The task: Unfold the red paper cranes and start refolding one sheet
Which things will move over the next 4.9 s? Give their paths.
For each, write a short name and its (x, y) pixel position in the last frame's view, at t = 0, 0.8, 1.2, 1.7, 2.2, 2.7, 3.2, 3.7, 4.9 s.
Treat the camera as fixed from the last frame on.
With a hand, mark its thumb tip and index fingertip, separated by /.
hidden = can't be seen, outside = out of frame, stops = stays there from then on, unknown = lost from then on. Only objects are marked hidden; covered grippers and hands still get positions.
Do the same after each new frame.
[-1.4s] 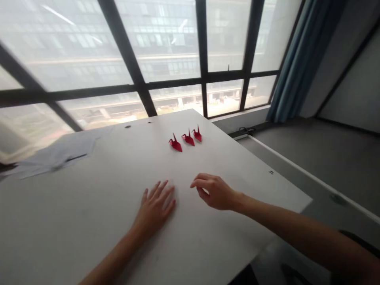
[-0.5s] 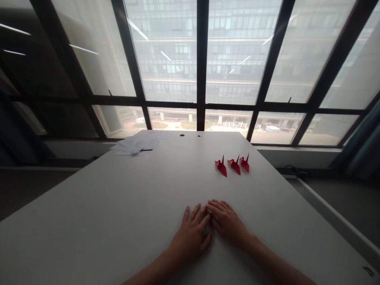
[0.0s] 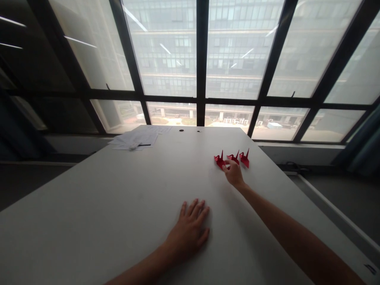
red paper crane: (220, 162) (210, 172) (210, 183) (209, 188) (206, 196) (209, 201) (212, 202) (212, 193) (202, 188)
left hand: (207, 231)/(211, 210) (194, 181)/(196, 180) (200, 185)/(202, 185) (192, 179)/(196, 181) (200, 187)/(201, 185) (201, 188)/(202, 191) (203, 192)/(203, 187) (204, 192)/(206, 190) (198, 188)/(198, 189)
right hand: (224, 166)/(223, 162) (209, 173)/(210, 173) (210, 182)/(211, 181) (209, 182)/(209, 184) (203, 188)/(203, 190) (205, 192)/(204, 194) (208, 195)/(206, 196) (212, 183)/(212, 184) (210, 184)/(211, 186)

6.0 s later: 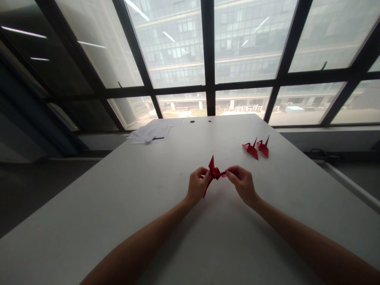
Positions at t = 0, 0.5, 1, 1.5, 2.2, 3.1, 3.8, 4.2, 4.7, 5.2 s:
red paper crane: (214, 173) (219, 188) (215, 180) (211, 174) (215, 178) (218, 172) (219, 172) (220, 171) (224, 170) (223, 171)
left hand: (213, 170)/(212, 176) (221, 183)/(216, 160) (214, 174)/(213, 171) (209, 168)/(207, 167) (214, 173)/(212, 171) (217, 176)/(218, 168) (219, 178)/(219, 166) (217, 175)/(217, 168) (218, 178)/(216, 170) (218, 181)/(217, 172)
right hand: (227, 172)/(227, 174) (226, 173)/(228, 180) (226, 171)/(224, 174) (224, 181)/(219, 180) (221, 181)/(221, 184) (221, 175)/(220, 176) (223, 174)/(221, 177) (223, 175)/(224, 179) (228, 169)/(231, 175) (227, 173)/(231, 180)

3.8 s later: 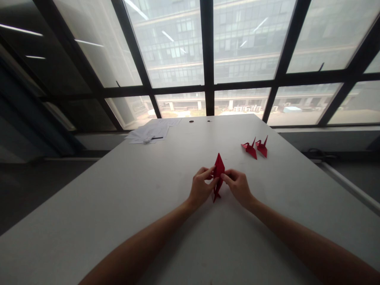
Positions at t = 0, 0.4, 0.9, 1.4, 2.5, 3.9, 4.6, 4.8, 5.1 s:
red paper crane: (218, 172) (219, 171) (223, 169) (222, 171) (219, 175) (219, 179) (217, 173) (219, 173) (217, 187)
left hand: (218, 178)/(218, 165) (216, 174)/(216, 167) (217, 178)/(215, 169) (217, 180)/(216, 172) (213, 174)/(214, 175) (213, 174)/(212, 177) (209, 169)/(207, 174) (211, 171)/(209, 172) (212, 175)/(221, 169)
right hand: (222, 174)/(221, 176) (222, 174)/(223, 179) (227, 169)/(231, 175) (226, 172)/(230, 179) (224, 175)/(226, 182) (222, 177)/(226, 179) (228, 170)/(227, 176) (229, 168)/(228, 174) (223, 176)/(224, 182)

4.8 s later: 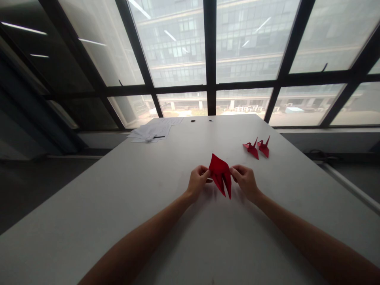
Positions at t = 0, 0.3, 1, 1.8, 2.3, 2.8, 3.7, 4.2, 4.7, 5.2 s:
red paper crane: (220, 173) (219, 186) (221, 184) (216, 169) (224, 169) (222, 172) (222, 173) (223, 173) (224, 172) (219, 169)
left hand: (212, 170)/(210, 172) (214, 175)/(223, 168) (212, 173)/(214, 173) (208, 167)/(204, 160) (219, 175)/(220, 169) (220, 178)/(219, 176) (215, 172)/(218, 172) (216, 172)/(216, 173) (214, 171)/(212, 176) (209, 173)/(209, 175)
right hand: (231, 168)/(230, 173) (224, 176)/(225, 181) (225, 173)/(224, 179) (225, 174)/(225, 174) (228, 169)/(229, 172) (224, 173)/(227, 179) (225, 174)/(227, 178) (228, 171)/(229, 176) (231, 168)/(231, 171) (231, 169)/(230, 171)

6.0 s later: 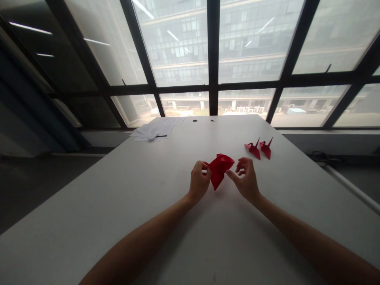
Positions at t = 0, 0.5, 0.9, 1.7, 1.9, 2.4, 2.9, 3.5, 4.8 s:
red paper crane: (219, 169) (219, 163) (215, 162) (214, 169) (212, 170) (206, 161) (205, 160) (218, 163) (217, 159)
left hand: (209, 167)/(209, 169) (211, 167)/(209, 169) (203, 164)/(202, 165) (213, 165)/(212, 159) (207, 160)/(207, 162) (190, 157)/(190, 161) (192, 157)/(190, 161) (203, 160)/(201, 166) (197, 160)/(197, 165)
right hand: (227, 171)/(238, 161) (240, 163)/(239, 166) (240, 162)/(240, 163) (232, 171)/(230, 173) (230, 174)/(228, 176) (231, 175)/(229, 177) (231, 165)/(232, 171) (229, 168)/(228, 174) (237, 164)/(242, 171)

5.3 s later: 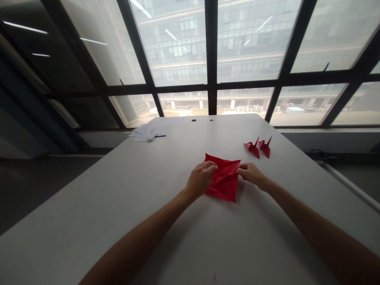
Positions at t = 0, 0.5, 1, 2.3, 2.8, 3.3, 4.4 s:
red paper crane: (222, 178) (221, 178) (219, 182) (212, 184) (210, 183) (208, 184) (193, 187)
right hand: (237, 172)/(240, 176) (237, 169)/(235, 165) (236, 184)/(229, 186) (226, 170)/(225, 160) (211, 183)/(213, 168) (210, 189)/(214, 169) (257, 150)/(260, 148)

